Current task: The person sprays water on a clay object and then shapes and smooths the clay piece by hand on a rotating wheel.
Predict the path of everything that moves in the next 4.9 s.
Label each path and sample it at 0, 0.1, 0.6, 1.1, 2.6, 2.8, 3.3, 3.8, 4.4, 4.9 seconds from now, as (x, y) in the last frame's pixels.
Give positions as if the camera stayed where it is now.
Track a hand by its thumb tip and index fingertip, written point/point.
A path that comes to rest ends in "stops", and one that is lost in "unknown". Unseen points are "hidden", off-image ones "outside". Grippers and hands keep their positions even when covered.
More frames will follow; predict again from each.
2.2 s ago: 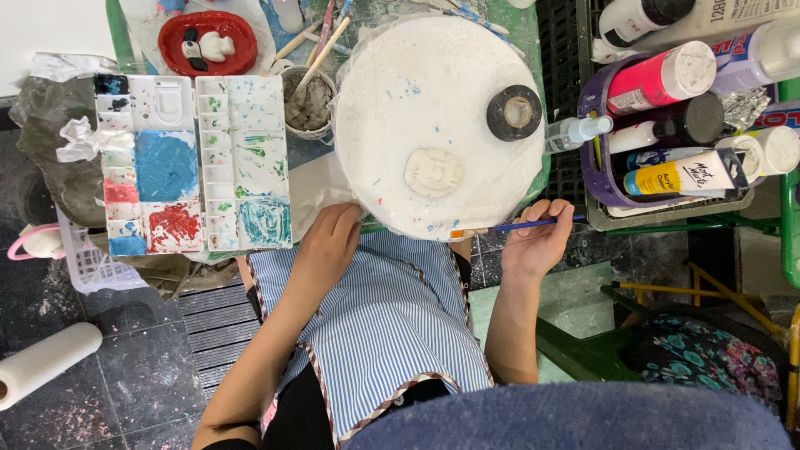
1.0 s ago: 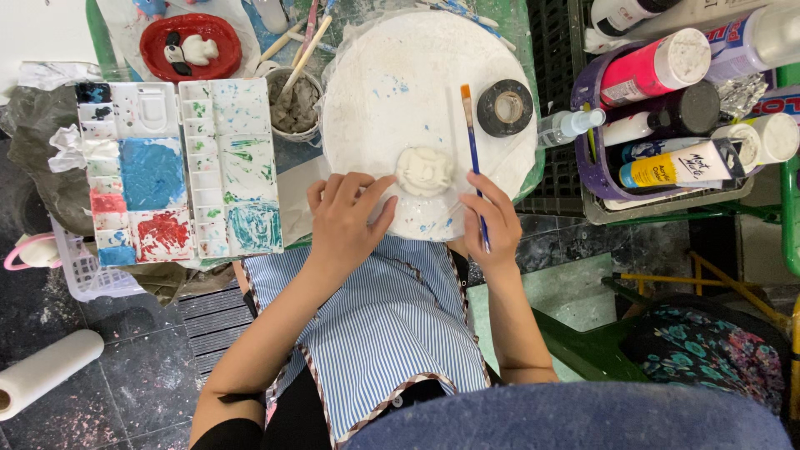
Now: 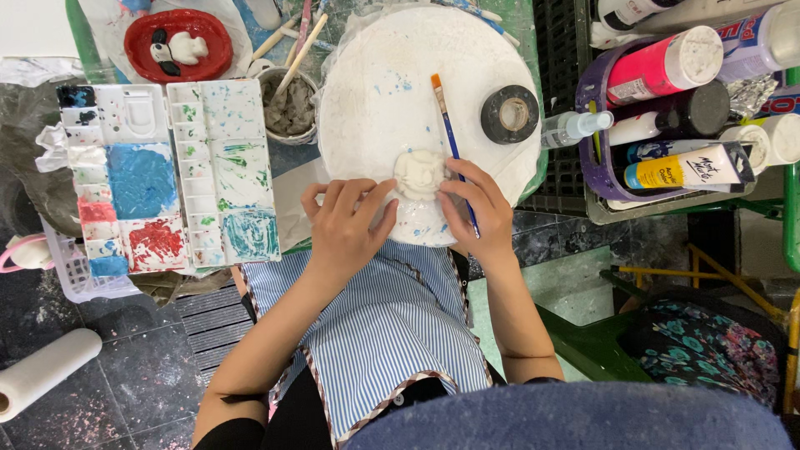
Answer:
blue paintbrush with orange bristles: (455, 153) (455, 153) (462, 153) (479, 171) (265, 149) (273, 144) stops
small clear spray bottle with blue nozzle: (571, 127) (571, 127) (571, 127) (571, 127) (571, 127) (571, 127) (561, 140) (451, 242) (373, 282) (408, 268)
off-white sculpted clay piece: (420, 172) (420, 173) (418, 174) (408, 195) stops
left hand: (393, 202)/(389, 183) (394, 201)/(391, 183) (401, 207)/(391, 173) (402, 214)/(397, 190) (251, 242)/(239, 237) (313, 236)/(307, 235) (382, 239)/(370, 236) (392, 274)/(384, 230) (341, 232)/(329, 265) (205, 208)/(207, 220)
right hand: (440, 194)/(447, 183) (440, 193)/(446, 182) (438, 224)/(451, 191) (452, 244)/(452, 217) (293, 213)/(278, 173) (478, 185)/(522, 181) (539, 143)/(571, 122) (427, 270)/(433, 226) (366, 286)/(364, 247) (392, 284)/(396, 243)

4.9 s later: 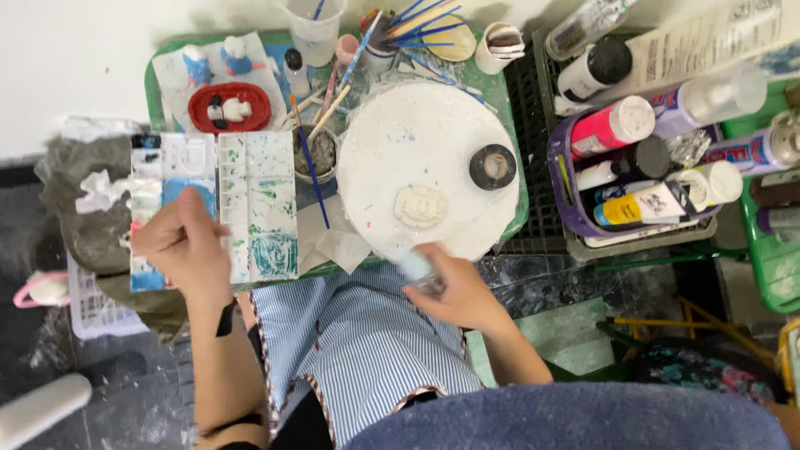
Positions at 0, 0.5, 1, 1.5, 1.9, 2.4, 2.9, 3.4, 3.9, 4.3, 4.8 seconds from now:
small clear spray bottle with blue nozzle: (422, 273) (449, 246) (446, 239) (499, 224) (480, 230) (479, 229) (484, 232) (486, 227) (473, 232) (485, 223) (477, 229)
left hand: (243, 214)/(244, 225) (433, 290)/(418, 264) (437, 282)/(416, 255) (380, 239)/(382, 235) (374, 238)/(375, 233) (379, 243)/(376, 233) (389, 253)/(390, 244) (381, 253)/(377, 238) (380, 252)/(377, 233) (373, 246)/(369, 223) (371, 246)/(368, 223)
right hand: (407, 289)/(411, 251) (465, 237)/(441, 214) (450, 226)/(473, 180) (471, 225)/(503, 190) (463, 237)/(466, 207) (464, 235)/(463, 206) (464, 240)/(470, 204) (467, 237)/(474, 200) (460, 240)/(462, 206) (470, 226)/(478, 196) (461, 235)/(467, 204)

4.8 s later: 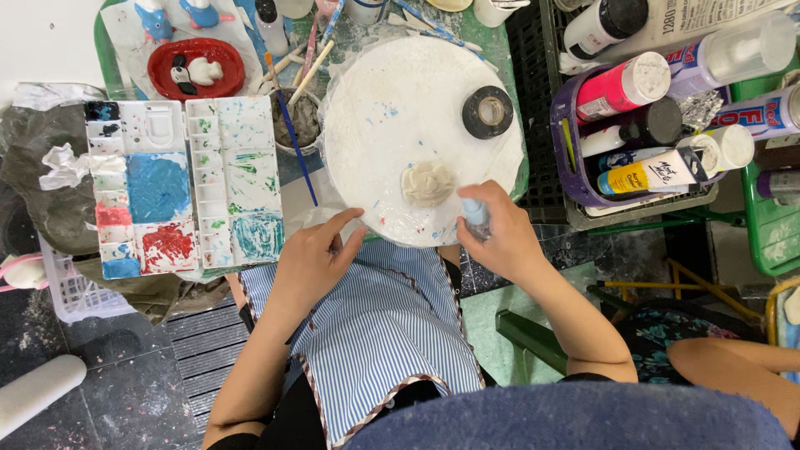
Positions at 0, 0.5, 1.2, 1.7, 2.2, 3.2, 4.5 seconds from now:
small clear spray bottle with blue nozzle: (475, 216) (458, 222) (485, 214) (484, 215) (515, 216) (468, 216) (501, 219)
off-white sculpted clay piece: (428, 183) (428, 183) (427, 177) (430, 176) (453, 166) stops
left hand: (362, 234)/(358, 210) (363, 233)/(358, 210) (418, 242)/(398, 190) (423, 240)/(398, 188) (395, 231)/(375, 189) (393, 246)/(391, 213) (386, 241)/(379, 201)
right hand: (458, 221)/(465, 189) (443, 228)/(447, 194) (472, 198)/(498, 158) (470, 199)/(496, 157) (494, 211)/(536, 174) (465, 231)/(450, 195) (486, 222)/(500, 192)

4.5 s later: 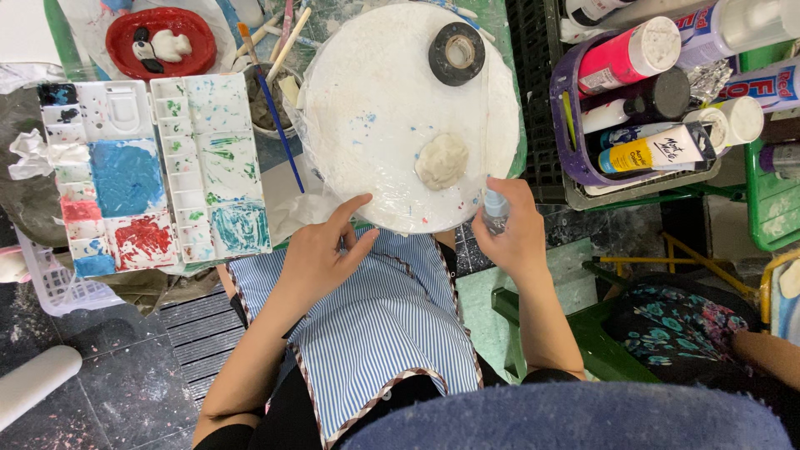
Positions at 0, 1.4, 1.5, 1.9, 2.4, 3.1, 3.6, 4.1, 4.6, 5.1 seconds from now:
small clear spray bottle with blue nozzle: (495, 210) (499, 191) (483, 191) (452, 175) (483, 160) (496, 179) (499, 169) (508, 203) (460, 244) (444, 252)
left hand: (373, 237)/(366, 194) (362, 232)/(353, 194) (362, 232)/(353, 194) (357, 231)/(352, 193) (352, 226)/(342, 185) (365, 239)/(359, 205) (340, 227)/(328, 201) (345, 231)/(339, 209) (384, 238)/(380, 202) (425, 241)/(426, 207)
right hand: (480, 213)/(494, 181) (481, 192)/(486, 158) (470, 193)/(465, 161) (453, 187)/(432, 156) (473, 166)/(467, 132) (480, 177)/(485, 152) (483, 169)/(491, 141) (489, 187)/(516, 155) (435, 245)/(452, 223) (421, 259)/(428, 236)

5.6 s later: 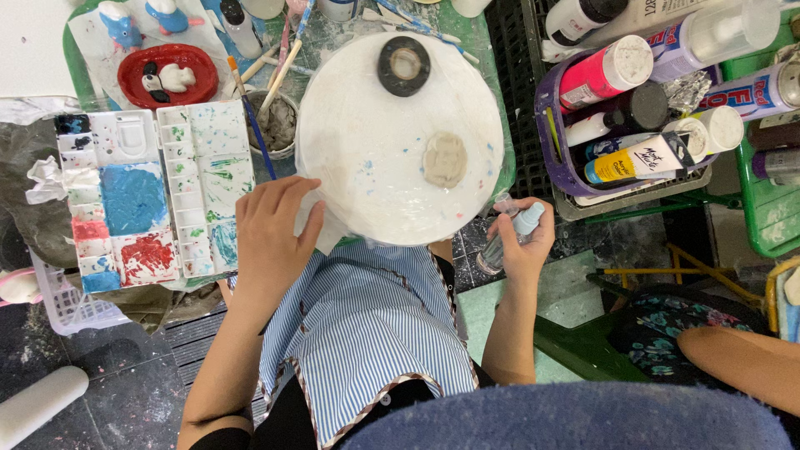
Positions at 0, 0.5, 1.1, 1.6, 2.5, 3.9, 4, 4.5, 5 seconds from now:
small clear spray bottle with blue nozzle: (509, 239) (504, 226) (490, 238) (420, 235) (462, 127) (465, 122) (458, 117) (522, 120) (531, 222)
left hand: (319, 205)/(314, 182) (317, 216)/(314, 197) (360, 255)/(368, 236) (384, 258)/(379, 233) (371, 249)/(365, 228) (377, 257)/(373, 234) (376, 258)/(372, 233) (352, 244)/(342, 222) (339, 232)/(328, 210)
right hand: (501, 215)/(517, 206) (498, 200)/(512, 192) (480, 220)/(492, 207) (404, 257)/(413, 214) (467, 143)/(432, 117) (458, 136)/(435, 111) (456, 133)/(432, 106) (501, 127)/(520, 81) (507, 222)/(509, 176)

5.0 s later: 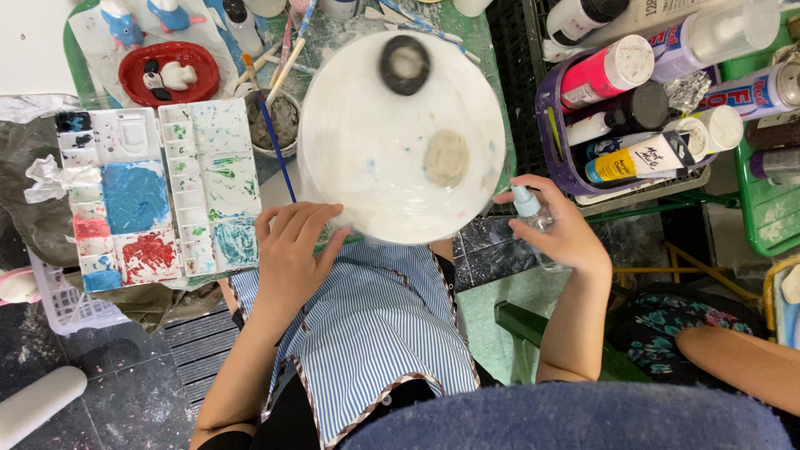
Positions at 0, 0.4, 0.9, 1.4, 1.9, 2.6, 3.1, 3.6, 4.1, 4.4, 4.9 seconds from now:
small clear spray bottle with blue nozzle: (536, 222) (510, 207) (496, 230) (488, 228) (429, 220) (467, 209) (467, 249) (452, 253) (501, 221) (524, 57) (479, 38)
left hand: (345, 230)/(335, 209) (342, 228)/(331, 208) (336, 232)/(325, 214) (358, 240)/(356, 216) (367, 245)/(363, 219) (365, 240)/(361, 218) (436, 261)/(440, 238) (424, 247)/(424, 219) (427, 248)/(423, 220) (378, 223)/(372, 193) (384, 221)/(379, 185)
right hand: (512, 222)/(514, 177) (487, 217)/(499, 177) (476, 237)/(480, 198) (465, 235)/(481, 201) (435, 229)/(405, 210) (449, 206)/(467, 181) (440, 260)/(453, 232) (432, 268)/(441, 228) (472, 217)/(485, 198) (508, 71)/(525, 44) (472, 56)/(481, 20)

